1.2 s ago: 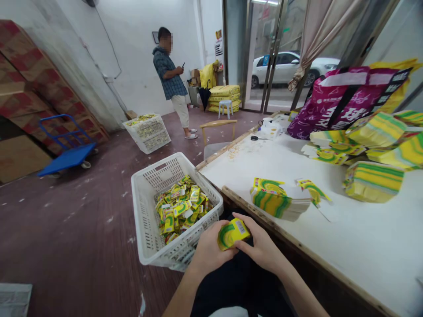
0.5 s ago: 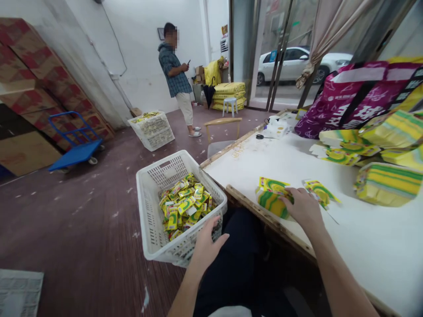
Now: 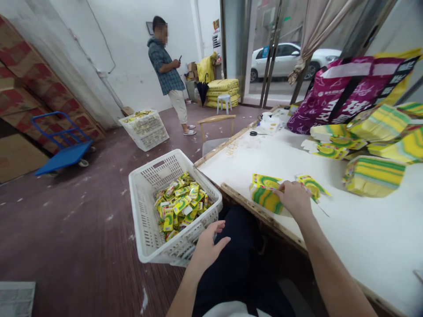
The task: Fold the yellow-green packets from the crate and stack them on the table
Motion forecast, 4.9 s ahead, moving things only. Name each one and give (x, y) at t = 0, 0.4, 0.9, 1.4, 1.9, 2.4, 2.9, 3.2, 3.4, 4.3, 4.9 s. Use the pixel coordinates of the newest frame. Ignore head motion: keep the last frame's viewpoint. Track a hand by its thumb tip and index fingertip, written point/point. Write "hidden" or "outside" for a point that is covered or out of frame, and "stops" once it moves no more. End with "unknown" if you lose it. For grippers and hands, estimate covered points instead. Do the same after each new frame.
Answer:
yellow-green packet: (268, 182) (273, 179) (212, 227) (232, 224) (241, 240) (242, 242) (232, 235) (237, 232) (235, 236) hidden hidden
yellow-green packet: hidden hidden (277, 181) (277, 181) (277, 181) (277, 181) (277, 181) (277, 181) (277, 181) (270, 180) (253, 194)
left hand: (227, 238)/(225, 222) (234, 242)/(231, 226) (203, 216)/(213, 217) (211, 223)/(208, 207) (242, 247)/(231, 220) (239, 248)/(235, 228) (235, 243)/(231, 227) (235, 238)/(227, 220) (236, 246)/(231, 225) (228, 226)/(221, 210) (245, 209)/(244, 198)
right hand: (277, 188)/(282, 188) (277, 187)/(284, 183) (217, 253)/(225, 238) (244, 227)/(237, 228) (242, 221)/(250, 204) (239, 229)/(230, 212) (234, 244)/(228, 218) (244, 231)/(235, 216) (240, 240)/(233, 233) (276, 185)/(281, 183) (268, 197)/(268, 196)

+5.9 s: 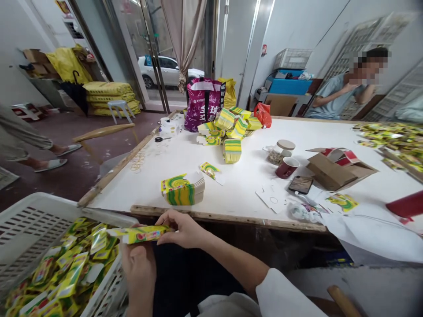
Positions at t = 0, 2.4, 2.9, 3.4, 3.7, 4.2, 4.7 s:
yellow-green packet: (177, 182) (174, 183) (162, 192) (125, 257) (124, 258) (145, 246) (151, 255)
left hand: (139, 234)/(143, 229) (111, 253)/(70, 255) (150, 247)/(142, 228) unknown
right hand: (149, 255)/(155, 231) (179, 187)/(182, 183) (176, 198)/(173, 192) (131, 290)/(141, 251) (141, 268)/(142, 257) (157, 242)/(147, 252) (143, 246)/(139, 233)

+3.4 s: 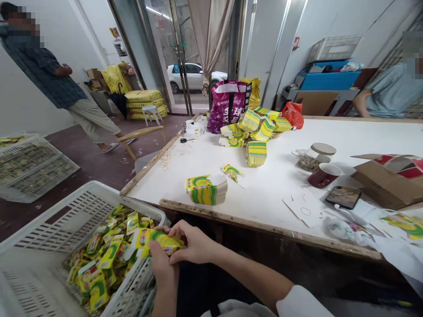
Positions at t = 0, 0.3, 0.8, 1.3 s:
yellow-green packet: (161, 242) (159, 243) (175, 236) (180, 245)
right hand: (164, 272)/(171, 240) (170, 254)/(171, 246) (185, 234)/(176, 241) (174, 235)/(169, 224)

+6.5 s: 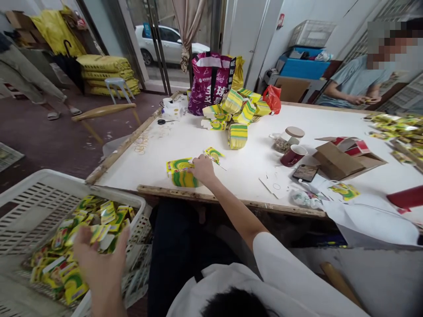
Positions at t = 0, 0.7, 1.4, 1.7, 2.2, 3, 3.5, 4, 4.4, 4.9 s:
yellow-green packet: (182, 164) (133, 229) (135, 236) (134, 239) (157, 224) (157, 234) (163, 225) hidden hidden hidden
yellow-green packet: hidden (182, 164) (182, 164) (182, 164) (182, 164) (182, 164) (182, 164) (181, 165) (181, 162) (134, 228)
right hand: (189, 166)/(193, 163) (157, 230)/(159, 225) (151, 252)/(156, 237) (148, 259)/(153, 231) (169, 218)/(163, 223) (165, 228)/(143, 221) (168, 232)/(164, 226) (187, 167)/(191, 164) (188, 168)/(189, 161) (154, 239)/(156, 227)

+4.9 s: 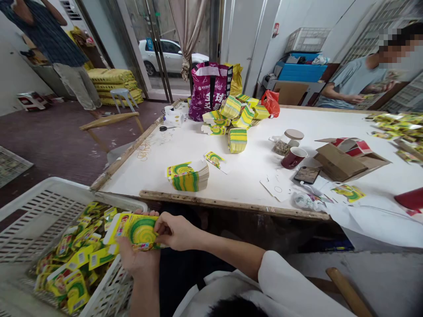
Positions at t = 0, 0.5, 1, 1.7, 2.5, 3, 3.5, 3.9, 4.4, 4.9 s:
yellow-green packet: (137, 232) (133, 242) (155, 223) (165, 234) (164, 231) (171, 232) (167, 226) (164, 230) (165, 222) hidden
left hand: (120, 234)/(141, 213) (126, 236)/(145, 222) (123, 238)/(116, 226) (174, 233)/(157, 215) (173, 235)/(155, 218) (178, 234)/(165, 218) unknown
right hand: (156, 244)/(158, 232) (144, 276)/(151, 237) (165, 224)/(162, 221) (158, 224)/(148, 219) (164, 230)/(154, 222) (167, 214)/(156, 216) (171, 222)/(158, 206) (177, 234)/(169, 235) (171, 220)/(166, 201) (190, 170)/(192, 167)

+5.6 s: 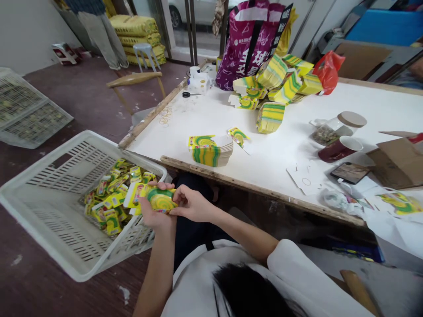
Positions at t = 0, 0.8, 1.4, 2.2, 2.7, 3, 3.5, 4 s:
yellow-green packet: (154, 199) (181, 196) (188, 196) (185, 192) (123, 184) hidden hidden hidden
yellow-green packet: (205, 141) (205, 141) (205, 141) (205, 141) (205, 141) (203, 140) (205, 138) (163, 192)
left hand: (141, 194)/(158, 184) (193, 211)/(177, 185) (195, 203)/(184, 186) (191, 201)/(181, 186) (155, 193)/(103, 190) (169, 194)/(145, 184) (179, 195)/(165, 184) (155, 189)/(168, 179)
right hand: (167, 216)/(176, 203) (185, 201)/(178, 202) (185, 199)/(178, 178) (191, 200)/(185, 184) (205, 149)/(206, 144) (211, 146)/(214, 142) (211, 146)/(215, 139) (177, 206)/(183, 197)

